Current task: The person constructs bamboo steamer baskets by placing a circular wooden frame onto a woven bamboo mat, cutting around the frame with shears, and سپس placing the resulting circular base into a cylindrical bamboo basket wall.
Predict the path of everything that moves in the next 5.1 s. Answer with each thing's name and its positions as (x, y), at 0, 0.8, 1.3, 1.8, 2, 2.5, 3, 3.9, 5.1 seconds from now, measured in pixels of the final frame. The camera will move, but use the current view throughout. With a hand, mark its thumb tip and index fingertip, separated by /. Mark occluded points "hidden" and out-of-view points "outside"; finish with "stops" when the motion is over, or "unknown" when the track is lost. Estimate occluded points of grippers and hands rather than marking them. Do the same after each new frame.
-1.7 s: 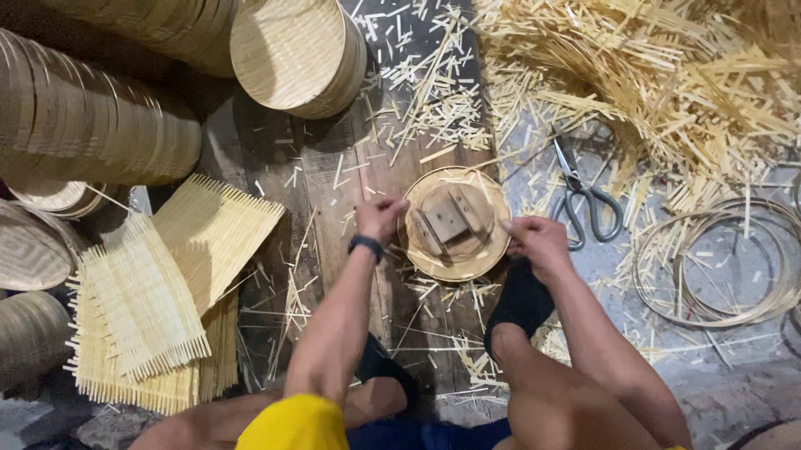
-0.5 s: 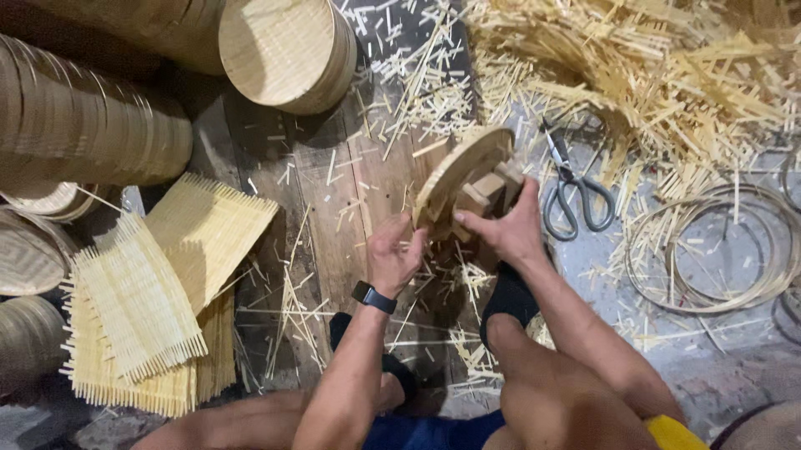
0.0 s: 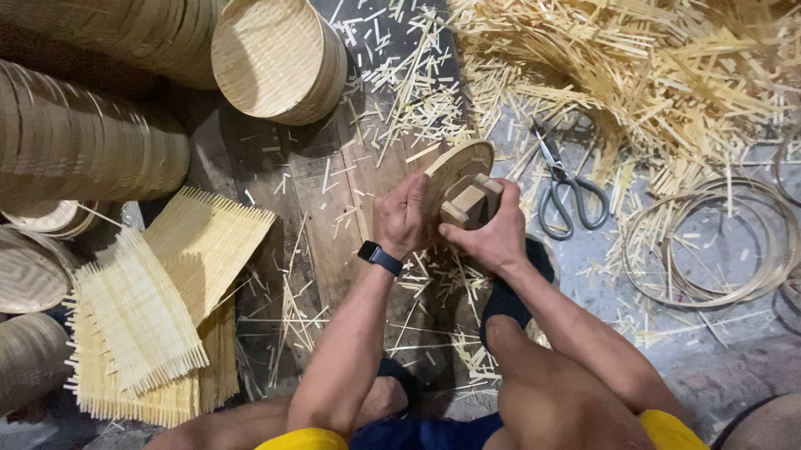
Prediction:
round wooden mold with block handle: (463, 193) (534, 209) (546, 206) (524, 208) (505, 214) (456, 205) (438, 216) hidden hidden
round woven bamboo tray: (451, 181) (403, 185) (248, 43) (257, 41) (254, 43) (259, 77) stops
woven bamboo mat: (138, 310) (138, 310) (138, 310) (138, 310) (138, 310) (138, 310) (138, 310) (436, 217) (434, 229)
left hand: (418, 184)/(424, 173) (373, 245)/(394, 223) (284, 118)/(300, 99) (286, 116)/(306, 93) (294, 117)/(307, 95) (352, 163)/(354, 136) (304, 228)/(262, 221) (448, 291)/(452, 252) (327, 220)/(299, 209)
right hand: (442, 225)/(492, 178) (563, 232)/(558, 186) (572, 227)/(574, 193) (549, 229)/(555, 187) (530, 234)/(535, 187) (495, 206)/(473, 189) (483, 223)/(477, 219) (499, 212)/(499, 204) (696, 292)/(695, 293)

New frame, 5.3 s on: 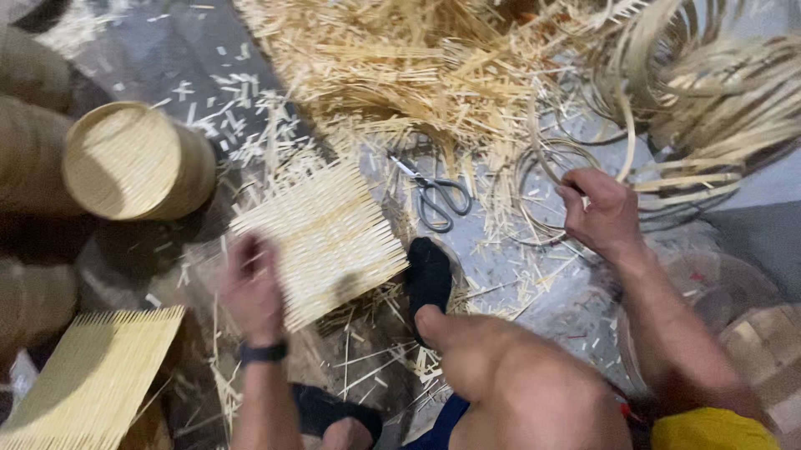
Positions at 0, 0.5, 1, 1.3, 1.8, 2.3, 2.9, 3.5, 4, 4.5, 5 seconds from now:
woven bamboo mat: (320, 243) (320, 243) (320, 243) (320, 243) (320, 243) (320, 243) (320, 243) (320, 243) (320, 243) (312, 215) (310, 193)
thin bamboo hoop: (581, 131) (407, 282) (394, 313) (283, 206) (330, 268) (323, 230) (342, 225) (346, 221) (345, 221) (339, 224) (334, 209)
left hand: (276, 242)/(267, 231) (310, 224)/(340, 211) (272, 226)/(318, 262) (195, 255)/(221, 249) (229, 238)/(234, 266) (237, 251)/(260, 255) (294, 249)/(285, 244) (299, 245)/(292, 244) (298, 242)/(295, 243) (298, 190)/(292, 185) (299, 169)/(303, 168)
right hand: (555, 193)/(556, 188) (334, 250)/(339, 227) (308, 261)/(308, 243) (355, 164)/(343, 188) (355, 183)/(377, 211) (368, 165)/(377, 184) (386, 194)/(388, 187) (388, 193)/(392, 185) (384, 194)/(389, 189) (319, 236)/(336, 203) (324, 275)/(309, 223)

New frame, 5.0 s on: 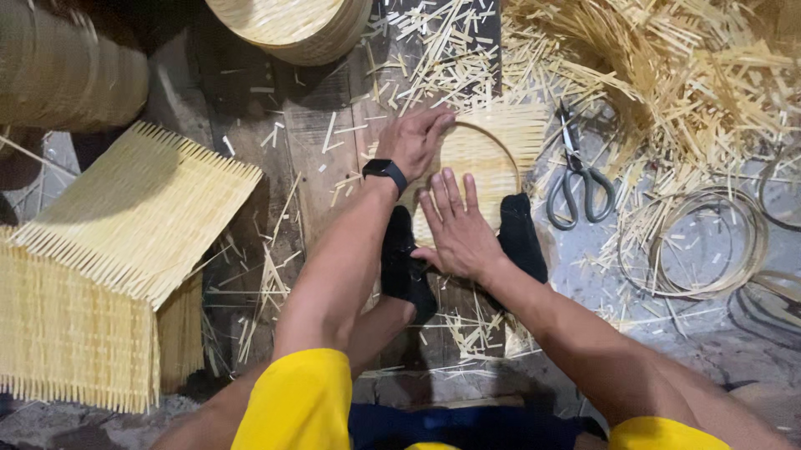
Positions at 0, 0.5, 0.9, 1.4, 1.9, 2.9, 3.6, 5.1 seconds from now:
round wooden mold with block handle: hidden hidden hidden (485, 185) (450, 209) (445, 193) (462, 203) (447, 207)
woven bamboo mat: (468, 177) (456, 180) (441, 196) (485, 164) (450, 203) (444, 191) (457, 203) (442, 207)
thin bamboo hoop: (459, 186) (449, 186) (442, 195) (486, 174) (453, 207) (446, 192) (460, 204) (445, 208)
large metal shears: (576, 172) (576, 172) (576, 172) (576, 172) (570, 189) (566, 208) (538, 181) (521, 187)
left hand: (448, 119)/(448, 115) (445, 112)/(444, 112) (445, 119)/(440, 126) (466, 184)/(457, 160) (459, 238)/(415, 190) (469, 210)/(426, 161) (469, 235)/(461, 161) (475, 228)/(453, 171)
right hand: (412, 253)/(424, 188) (439, 195)/(463, 161) (478, 122)/(479, 153) (644, 203)/(667, 203) (561, 228)/(583, 208) (538, 222)/(556, 226) (546, 198)/(565, 185) (530, 198)/(550, 193)

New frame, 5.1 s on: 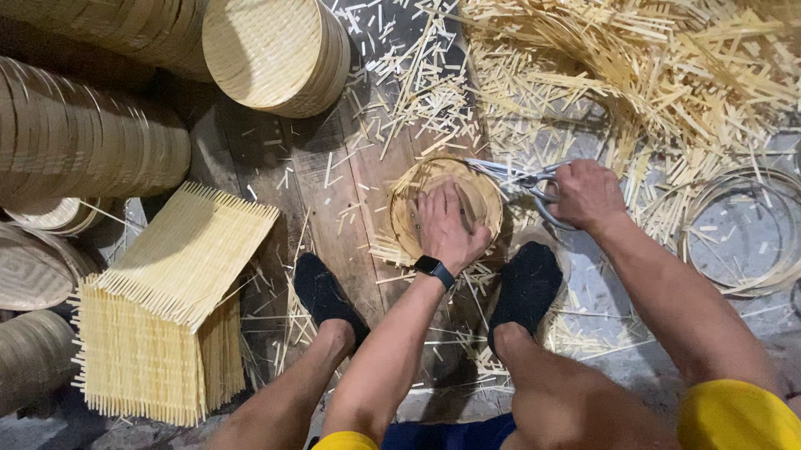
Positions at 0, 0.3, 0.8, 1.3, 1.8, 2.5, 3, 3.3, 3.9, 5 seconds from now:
round wooden mold with block handle: (447, 210) (446, 211) (443, 208) (449, 211) (450, 213) (448, 216) (450, 206) (458, 203) (467, 216) (466, 202)
woven bamboo mat: (446, 211) (446, 211) (443, 207) (449, 211) (450, 213) (448, 216) (450, 204) (458, 202) (469, 213) (467, 205)
thin bamboo hoop: (446, 211) (446, 211) (443, 207) (449, 211) (450, 213) (448, 216) (450, 204) (458, 202) (469, 213) (467, 205)
large metal shears: (526, 183) (523, 180) (527, 174) (522, 175) (508, 177) (507, 177) (614, 162) (629, 231) (608, 160) (608, 160)
left hand: (477, 227)/(448, 177) (474, 238)/(465, 188) (475, 214)/(425, 178) (478, 232)/(462, 178) (467, 225)/(428, 174) (458, 239)/(469, 191) (451, 206)/(415, 191) (424, 159)/(412, 150) (470, 159)/(462, 151) (423, 221)/(425, 219)
right hand: (535, 192)/(558, 184) (533, 188)/(554, 180) (535, 191)/(564, 176) (535, 189)/(562, 174) (544, 188)/(562, 169) (530, 190)/(559, 174) (597, 191)/(624, 195) (605, 238)/(623, 238) (516, 194)/(519, 196) (515, 231)/(513, 234)

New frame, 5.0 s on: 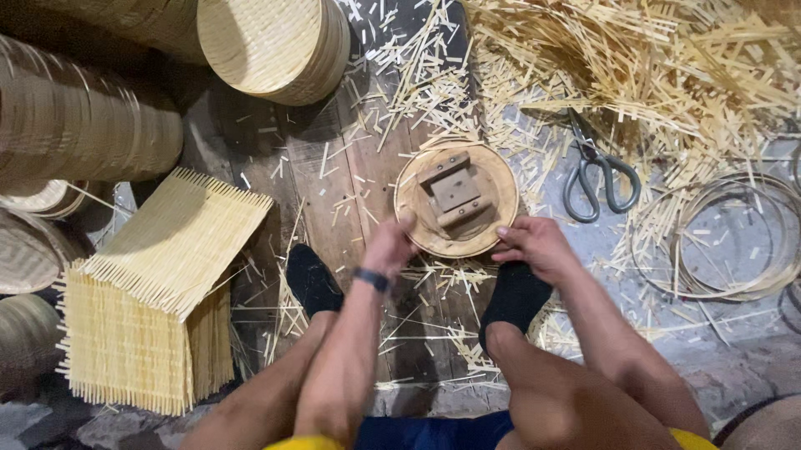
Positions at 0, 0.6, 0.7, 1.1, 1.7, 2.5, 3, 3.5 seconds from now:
round wooden mold with block handle: (456, 198) (461, 196) (463, 193) (481, 201) (520, 222) (541, 226) (547, 219) (499, 208)
woven bamboo mat: (456, 200) (460, 198) (459, 197) (472, 189) (405, 206) (435, 166) (258, 10) (254, 15)
thin bamboo hoop: (456, 200) (460, 198) (459, 197) (472, 189) (405, 206) (435, 166) (258, 10) (254, 15)
left hand: (412, 215)/(414, 213) (425, 230)/(427, 226) (424, 230)/(423, 223) (449, 210)/(443, 180) (354, 196)/(354, 190) (394, 219)/(412, 204) (287, 84)/(296, 66) (384, 143)/(380, 138)
right hand: (503, 227)/(501, 230) (504, 222)/(505, 221) (507, 217)/(511, 212) (481, 211)/(474, 196) (565, 237)/(528, 211) (569, 242)/(554, 215) (577, 239)/(564, 211) (539, 214)/(512, 196)

